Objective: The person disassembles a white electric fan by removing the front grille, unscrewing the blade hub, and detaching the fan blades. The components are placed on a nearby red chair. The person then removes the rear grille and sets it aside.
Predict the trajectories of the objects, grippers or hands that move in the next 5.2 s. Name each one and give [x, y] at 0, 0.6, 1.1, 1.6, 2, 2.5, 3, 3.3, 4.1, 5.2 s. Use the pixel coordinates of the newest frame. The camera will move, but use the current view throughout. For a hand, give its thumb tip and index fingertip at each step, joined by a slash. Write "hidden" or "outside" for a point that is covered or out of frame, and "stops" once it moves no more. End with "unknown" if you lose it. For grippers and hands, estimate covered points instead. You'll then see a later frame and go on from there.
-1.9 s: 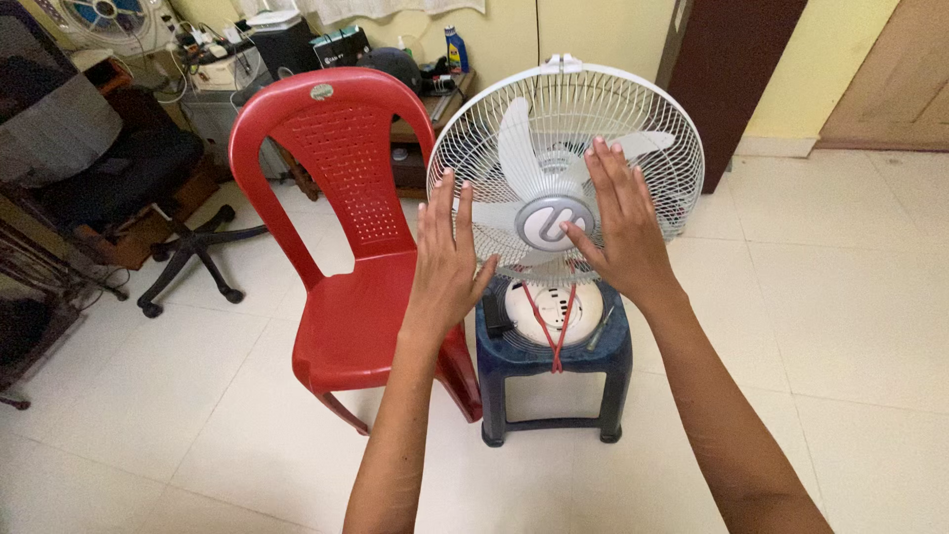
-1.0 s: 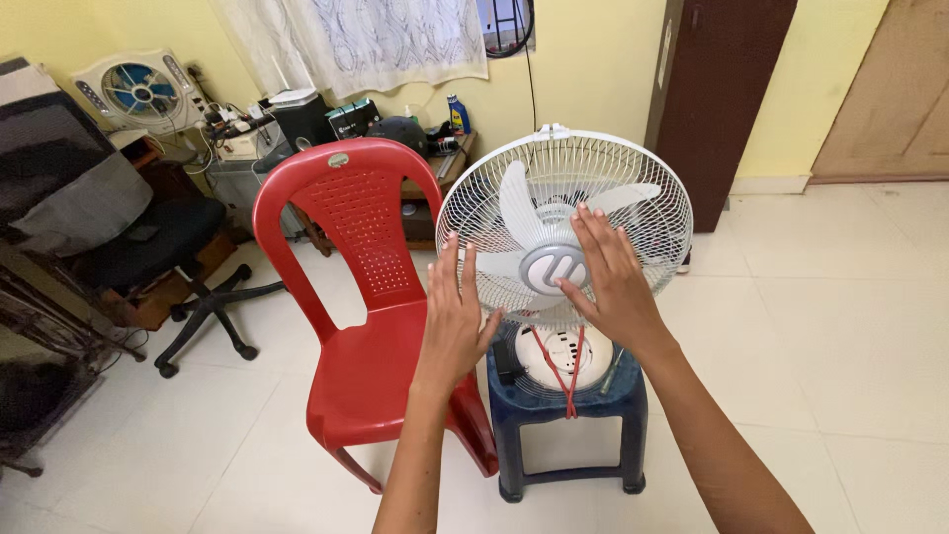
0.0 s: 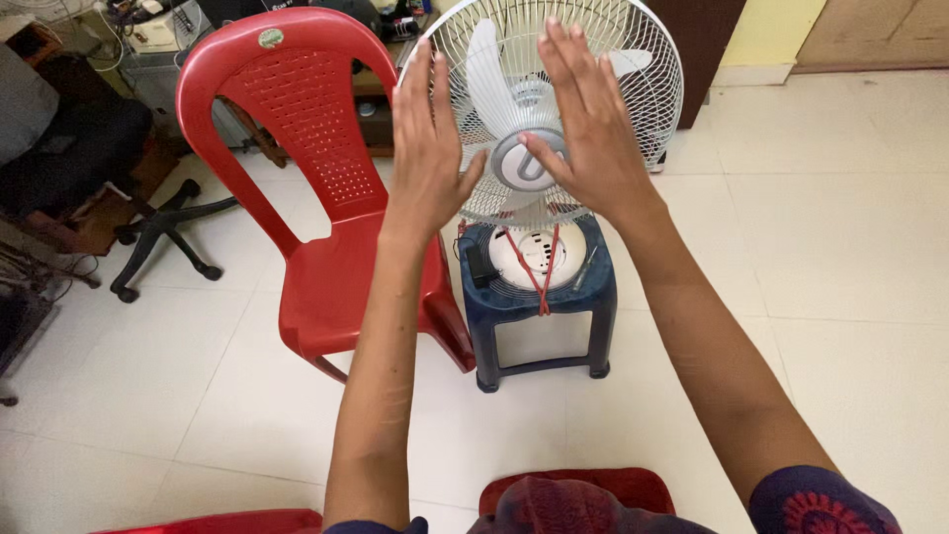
screwdriver with translucent handle: [584, 267] [584, 267] [584, 267] [581, 260] [580, 240] [577, 205] [579, 61] outside outside [586, 156]
left hand: [491, 147]/[433, 57] [479, 153]/[418, 70] [524, 212]/[461, 131] [501, 290]/[461, 241] [479, 310]/[454, 252] [476, 222]/[448, 152] [505, 90]/[444, 4] [527, 13]/outside [524, 10]/outside [480, 234]/[473, 223]
right hand: [509, 137]/[541, 40] [509, 141]/[538, 50] [540, 186]/[568, 117] [568, 281]/[565, 265] [583, 279]/[581, 267] [568, 227]/[567, 223] [588, 77]/[595, 71] outside outside [594, 171]/[596, 164]

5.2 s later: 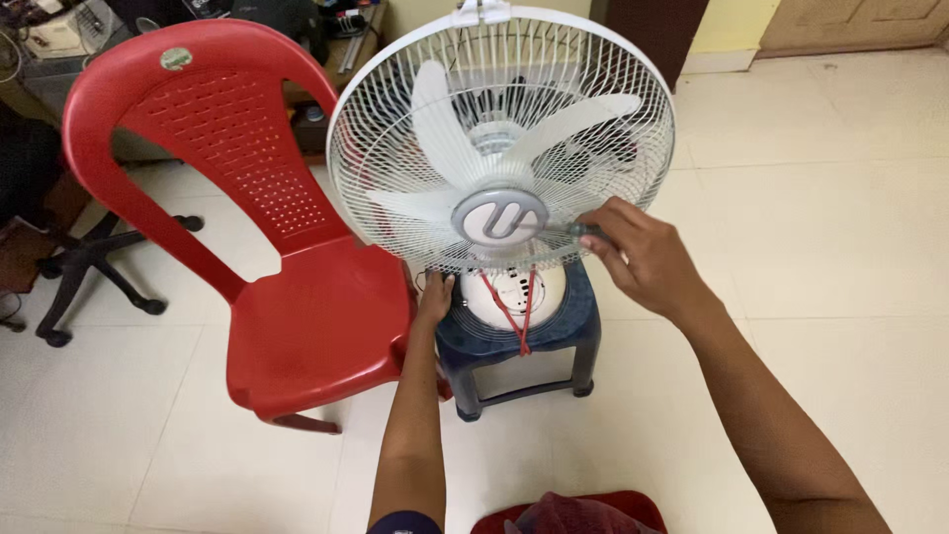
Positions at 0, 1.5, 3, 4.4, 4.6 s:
screwdriver with translucent handle: [572, 230] outside outside outside outside
left hand: [454, 270]/[445, 257] [512, 120]/[424, 5] [521, 124]/[422, 7] stops
right hand: [581, 238]/[583, 228] outside [573, 3]/outside [575, 12]/outside outside/[589, 5]

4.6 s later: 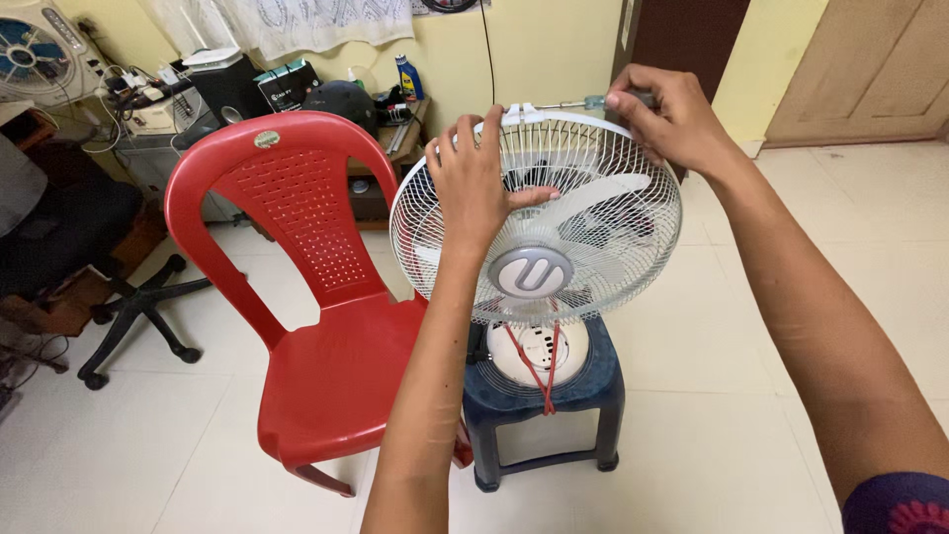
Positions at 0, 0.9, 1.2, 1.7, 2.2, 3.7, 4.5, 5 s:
right hand: [614, 98]/[617, 113] [619, 91]/[631, 113] [613, 96]/[619, 110] [612, 100]/[630, 95] [614, 92]/[617, 123] [621, 84]/[630, 109] [617, 79]/[632, 80] [613, 86]/[626, 114]

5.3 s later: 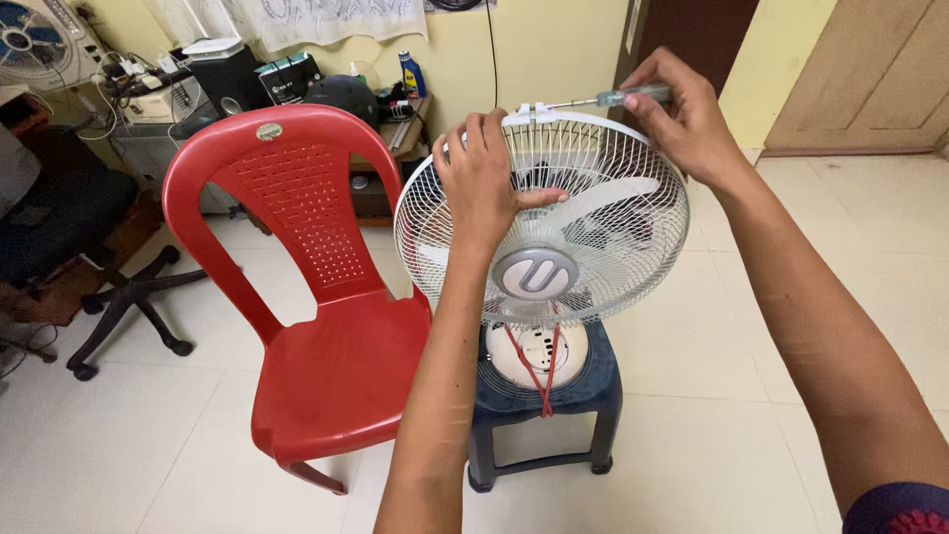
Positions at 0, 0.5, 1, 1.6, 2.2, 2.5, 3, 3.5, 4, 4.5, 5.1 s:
right hand: [625, 96]/[632, 98] [630, 92]/[632, 94] [628, 99]/[624, 97] [634, 86]/[626, 113] [631, 105]/[630, 104] [629, 98]/[628, 97] [635, 97]/[636, 103] [638, 95]/[636, 103] [625, 107]/[636, 107] [641, 71]/[633, 112] [636, 80]/[628, 96]

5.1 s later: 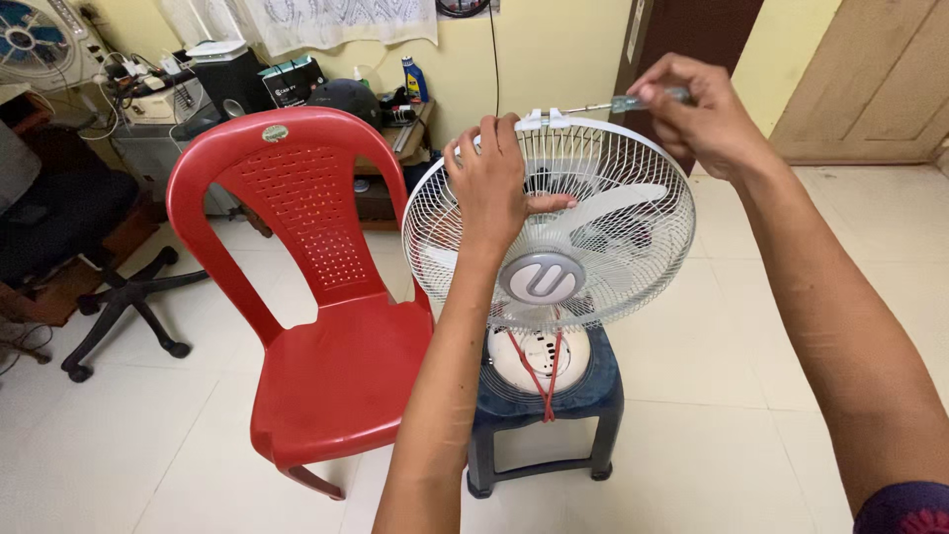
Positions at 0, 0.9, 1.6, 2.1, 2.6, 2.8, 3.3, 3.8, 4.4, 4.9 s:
screwdriver with translucent handle: [621, 104] [626, 105] [624, 102] [626, 112] [638, 123] [683, 203] [618, 389] [589, 375] stops
left hand: [577, 210]/[508, 123] [576, 209]/[507, 120] [574, 209]/[507, 119] [580, 208]/[509, 118] [579, 209]/[509, 120] [578, 213]/[508, 124] [576, 210]/[502, 130] [581, 207]/[505, 117] [581, 176]/[515, 123] [580, 175]/[514, 116]
right hand: [647, 86]/[638, 102] [654, 89]/[650, 103] [655, 91]/[646, 100] [646, 105]/[645, 112] [647, 124]/[640, 119] [675, 212]/[663, 204] [608, 387]/[613, 392] [593, 361]/[601, 370] [599, 310]/[564, 294] [591, 306]/[562, 284]

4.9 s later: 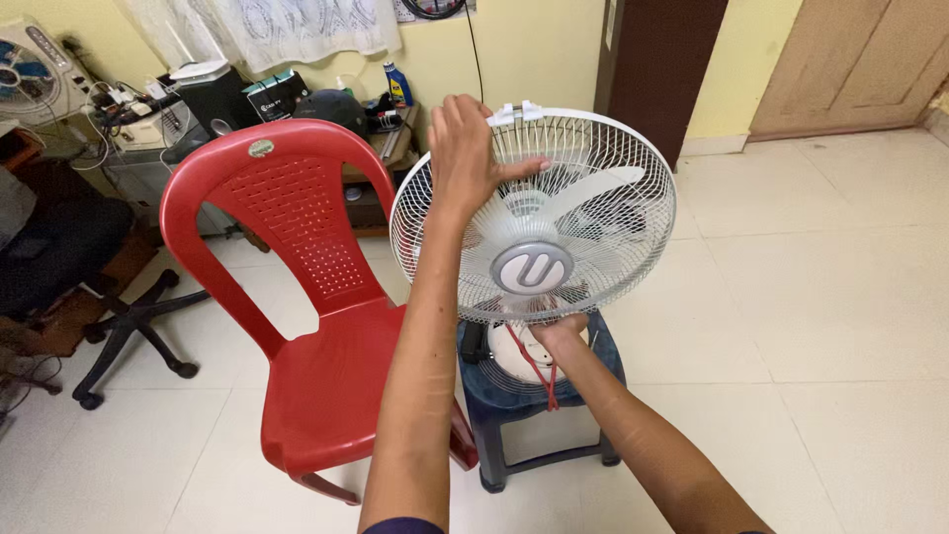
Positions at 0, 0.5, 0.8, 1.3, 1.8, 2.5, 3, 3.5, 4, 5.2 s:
white front fan grille: [534, 220] [533, 216] [533, 219] [533, 217] [539, 226] [525, 265] [423, 338] [370, 414] [349, 393] [349, 370]
left hand: [549, 168]/[480, 115] [556, 165]/[491, 110] [555, 167]/[493, 111] [554, 158]/[493, 109] [555, 156]/[496, 122] [508, 153]/[476, 172] [266, 265]/[276, 266] [265, 450]/[260, 431] [277, 446]/[256, 443] [394, 417]/[389, 417]
right hand: [580, 295]/[550, 276] [579, 292]/[550, 273] [580, 292]/[551, 272] [579, 289]/[548, 267] [577, 288]/[543, 267] [583, 315]/[549, 300] [530, 334]/[488, 343] [453, 364]/[450, 356] [425, 370]/[430, 346] [422, 417]/[410, 383]

